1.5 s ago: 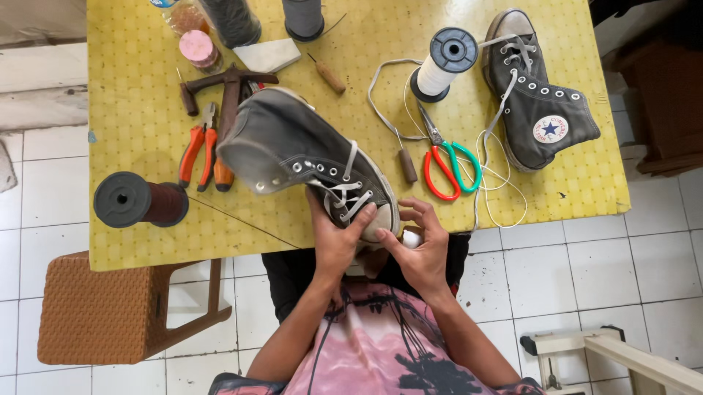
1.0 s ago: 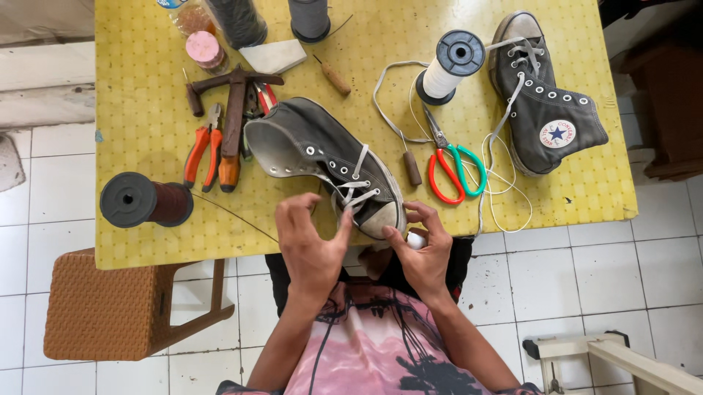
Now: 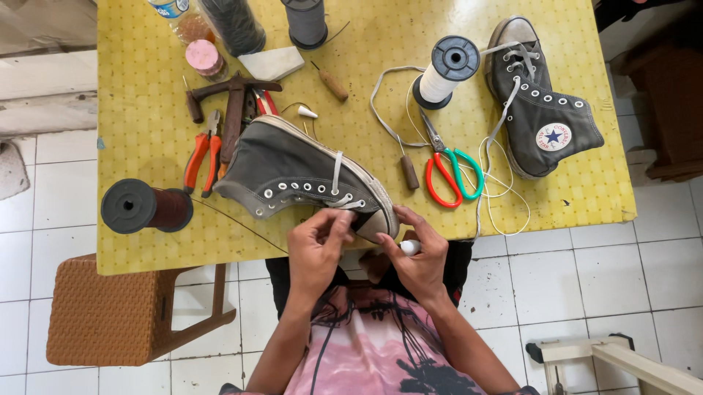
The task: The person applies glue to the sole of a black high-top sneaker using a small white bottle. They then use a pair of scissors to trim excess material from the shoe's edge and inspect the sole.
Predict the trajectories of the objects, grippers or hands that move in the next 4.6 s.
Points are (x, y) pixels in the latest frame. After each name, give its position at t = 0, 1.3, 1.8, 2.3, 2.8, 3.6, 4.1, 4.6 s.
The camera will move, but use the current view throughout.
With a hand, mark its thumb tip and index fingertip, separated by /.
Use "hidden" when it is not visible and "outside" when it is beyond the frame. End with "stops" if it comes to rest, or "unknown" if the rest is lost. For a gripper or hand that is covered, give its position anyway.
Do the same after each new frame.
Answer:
black high-top sneaker: (308, 176) (300, 183) (302, 189) (299, 209) (299, 202) (294, 219) (301, 238) (310, 223)
small white glue bottle: (409, 247) (410, 246) (409, 248) (414, 240) (412, 238) (408, 223) stops
left hand: (350, 221)/(357, 222) (253, 208)/(273, 223) (301, 220)/(299, 216) (375, 231)/(348, 210) (368, 218)/(339, 213) (372, 217)/(343, 197) (391, 214)/(366, 221) (385, 230)/(370, 234)
right hand: (379, 239)/(398, 213) (380, 239)/(395, 212) (378, 244)/(392, 219) (383, 235)/(392, 207) (381, 234)/(389, 205) (377, 221)/(380, 198) (389, 221)/(383, 218) (392, 225)/(396, 215)

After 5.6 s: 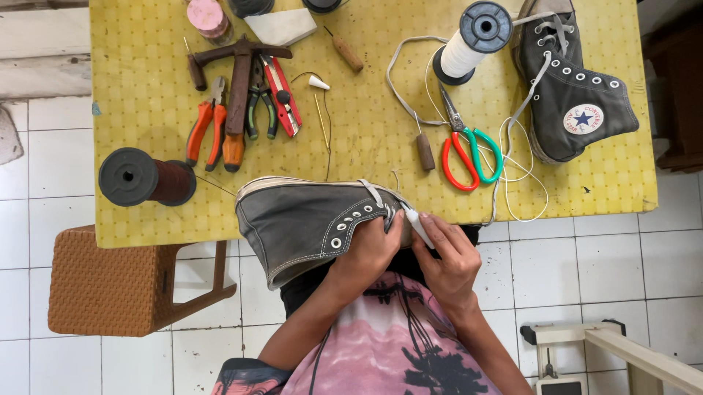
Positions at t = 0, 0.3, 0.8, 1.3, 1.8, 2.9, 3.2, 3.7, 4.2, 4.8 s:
black high-top sneaker: (319, 219) (318, 224) (319, 230) (322, 233) (324, 236) (326, 239) (328, 240) (328, 240) (328, 239) (327, 234)
small white glue bottle: (418, 225) (416, 224) (419, 228) (420, 230) (421, 232) (419, 232) (420, 232) (425, 234) (426, 235) (455, 227)
left hand: (408, 210)/(388, 214) (409, 213)/(388, 213) (406, 214)/(387, 213) (408, 220)/(385, 210) (404, 224)/(383, 211) (403, 229)/(380, 212) (404, 229)/(382, 211) (405, 229)/(381, 211) (406, 227)/(379, 207) (404, 241)/(378, 221)
right hand: (417, 233)/(420, 222) (412, 232)/(417, 221) (415, 235)/(421, 221) (416, 237)/(423, 224) (417, 239)/(424, 226) (413, 238)/(420, 226) (415, 238)/(421, 224) (421, 241)/(428, 228) (422, 242)/(430, 229) (457, 242)/(458, 220)

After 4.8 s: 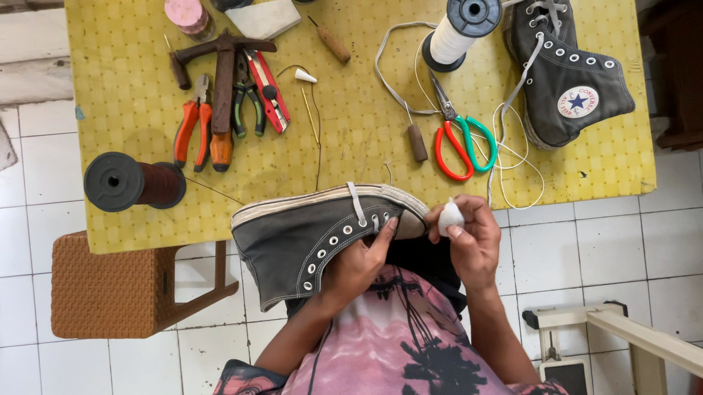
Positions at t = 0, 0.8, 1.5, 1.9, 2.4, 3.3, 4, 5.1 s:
black high-top sneaker: (321, 229) (321, 199) (322, 197) (321, 195) (322, 202) (323, 198) (325, 195) (328, 201)
small white glue bottle: (450, 217) (439, 218) (426, 237) (428, 239) (429, 246) (428, 248) (433, 241) (440, 238)
left hand: (399, 233)/(372, 213) (384, 222)/(381, 216) (394, 224)/(383, 209) (399, 223)/(385, 207) (406, 231)/(382, 213) (397, 236)/(376, 210) (409, 226)/(389, 214) (421, 231)/(394, 214)
right hand: (452, 232)/(453, 210) (404, 212)/(410, 202) (402, 221)/(411, 214) (404, 226)/(415, 220) (406, 230)/(416, 226) (406, 233)/(416, 229) (410, 227)/(420, 224) (414, 225)/(422, 221)

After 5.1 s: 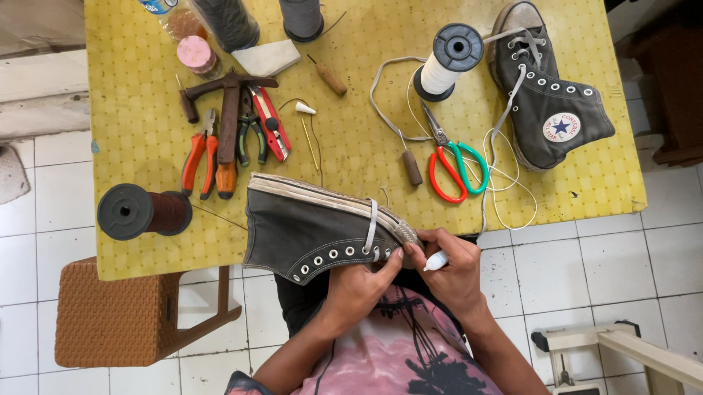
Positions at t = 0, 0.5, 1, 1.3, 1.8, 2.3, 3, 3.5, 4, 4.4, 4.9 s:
black high-top sneaker: (327, 227) (328, 223) (326, 223) (326, 215) (328, 216) (326, 226) (327, 228) (330, 222) (330, 223) (331, 220) (336, 205)
small white glue bottle: (436, 261) (436, 259) (442, 254) (438, 244) (443, 222) (449, 222) (450, 225) (452, 227) (453, 227) (454, 231) (449, 245)
left hand: (417, 254)/(391, 238) (411, 255)/(394, 241) (407, 254)/(389, 236) (399, 249)/(386, 235) (401, 241)/(388, 226) (409, 245)/(395, 238) (412, 246)/(400, 247) (413, 239)/(395, 233) (417, 234)/(398, 224) (415, 241)/(398, 236) (420, 236)/(395, 220)
right hand: (411, 248)/(418, 244) (411, 248)/(418, 242) (412, 249)/(415, 238) (411, 243)/(414, 233) (414, 225)/(413, 215) (421, 220)/(416, 206) (422, 222)/(416, 208) (423, 223)/(419, 208) (424, 222)/(419, 208) (424, 226)/(421, 212) (421, 237)/(422, 226)

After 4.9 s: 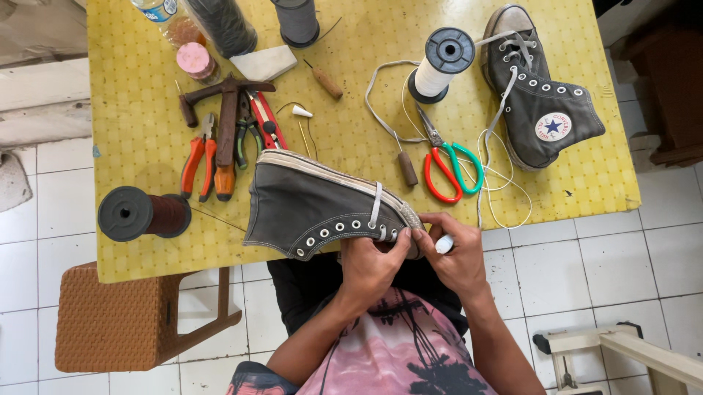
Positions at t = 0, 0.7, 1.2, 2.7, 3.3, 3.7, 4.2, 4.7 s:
black high-top sneaker: (332, 205) (334, 201) (335, 208) (346, 208) (376, 240) (377, 238) (376, 232) (376, 232)
small white glue bottle: (444, 244) (451, 237) (450, 233) (444, 228) (431, 222) (431, 224) (435, 228) (436, 222)
left hand: (415, 235)/(390, 220) (423, 235)/(399, 228) (422, 235)/(396, 244) (419, 265)/(401, 260) (422, 316)/(408, 293) (411, 264)/(389, 263) (406, 231)/(398, 222) (401, 221)/(396, 217)
right hand: (416, 236)/(417, 225) (422, 231)/(423, 223) (422, 231)/(418, 221) (412, 228)/(408, 216) (401, 224)/(404, 216) (405, 220)/(402, 214) (410, 224)/(402, 215) (411, 218)/(406, 208)

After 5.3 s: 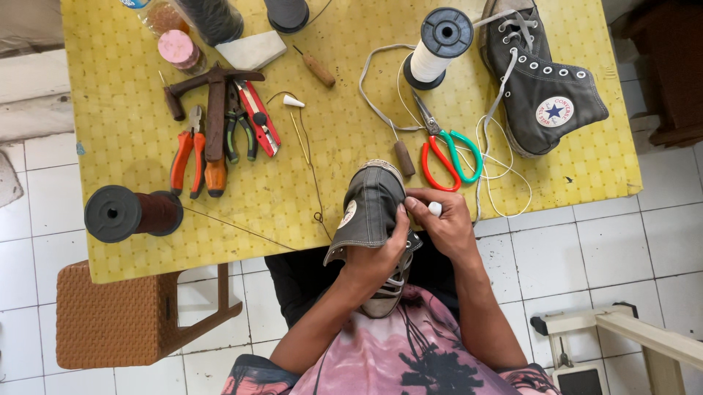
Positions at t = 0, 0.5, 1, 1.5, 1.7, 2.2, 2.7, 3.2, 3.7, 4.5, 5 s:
black high-top sneaker: (375, 225) (373, 224) (374, 225) (374, 226) (374, 226) (375, 227) (375, 227) (376, 227) (375, 227) (364, 229) (358, 229)
small white glue bottle: (434, 208) (432, 216) (428, 229) (424, 232) (425, 232) (427, 233) (427, 233) (427, 233) (426, 234) (422, 205) (418, 211)
left hand: (401, 212)/(403, 209) (402, 209)/(394, 210) (402, 211)/(390, 211) (404, 212)/(389, 210) (405, 212)/(391, 211) (407, 215)/(395, 215) (411, 215)/(397, 216) (405, 215)/(395, 213) (406, 215)/(394, 214) (399, 231)/(375, 213) (386, 232)/(367, 215)
right hand: (412, 205)/(403, 196) (428, 222)/(426, 206) (419, 237)/(427, 226) (415, 235)/(420, 228) (417, 235)/(422, 228) (419, 233)/(425, 228) (420, 234)/(426, 227) (420, 234)/(424, 226) (418, 234)/(422, 226) (409, 213)/(403, 206) (387, 218)/(392, 207)

